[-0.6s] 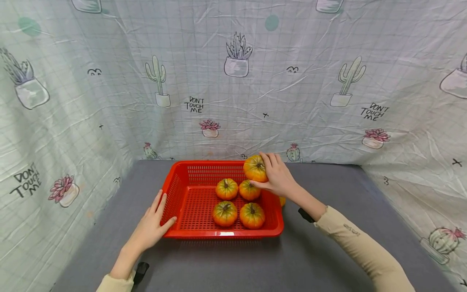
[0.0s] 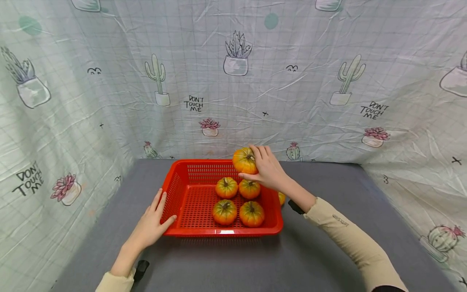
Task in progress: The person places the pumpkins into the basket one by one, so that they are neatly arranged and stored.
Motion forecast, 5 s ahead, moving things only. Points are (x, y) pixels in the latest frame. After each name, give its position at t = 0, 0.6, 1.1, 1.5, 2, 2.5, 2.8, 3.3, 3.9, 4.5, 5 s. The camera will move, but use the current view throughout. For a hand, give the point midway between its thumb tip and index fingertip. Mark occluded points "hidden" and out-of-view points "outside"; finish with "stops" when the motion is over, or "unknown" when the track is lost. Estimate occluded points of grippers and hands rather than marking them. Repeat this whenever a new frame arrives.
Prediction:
small orange pumpkin: (245, 161) (230, 155) (215, 157) (206, 163) (199, 170) (197, 173) (198, 175) (198, 180) (200, 181) (203, 187) (203, 187)
right hand: (243, 160) (227, 153) (213, 156) (204, 164) (198, 170) (196, 172) (196, 174) (196, 178) (197, 179) (199, 178) (200, 175)

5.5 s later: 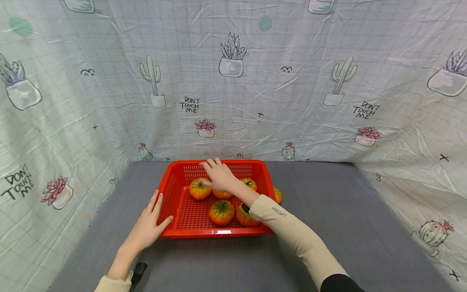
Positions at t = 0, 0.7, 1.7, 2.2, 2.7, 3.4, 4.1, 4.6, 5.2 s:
right hand: (198, 173) (221, 168) (270, 183) (279, 190) (280, 195) (274, 197) (273, 197) (273, 197) (277, 199)

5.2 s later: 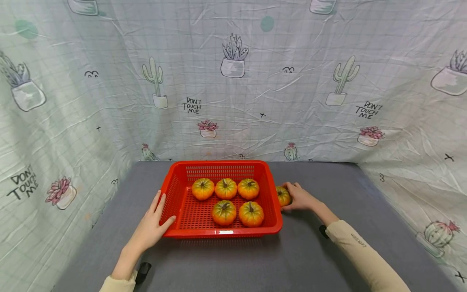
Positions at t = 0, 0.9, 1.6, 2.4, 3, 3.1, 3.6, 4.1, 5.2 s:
small orange pumpkin: (282, 196) (282, 197) (283, 198) (287, 193) (289, 187) (288, 188) (278, 188) (255, 188) (209, 194)
right hand: (279, 200) (277, 198) (278, 202) (282, 195) (284, 189) (284, 189) (272, 190) (250, 190) (203, 194)

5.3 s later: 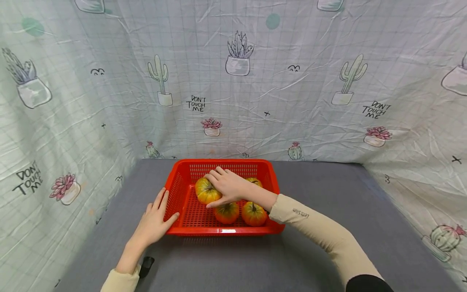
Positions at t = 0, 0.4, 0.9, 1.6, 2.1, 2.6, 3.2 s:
small orange pumpkin: (208, 191) (200, 199) (197, 208) (200, 209) stops
right hand: (203, 193) (196, 201) (193, 209) (195, 210) (195, 211) (196, 206) (203, 199)

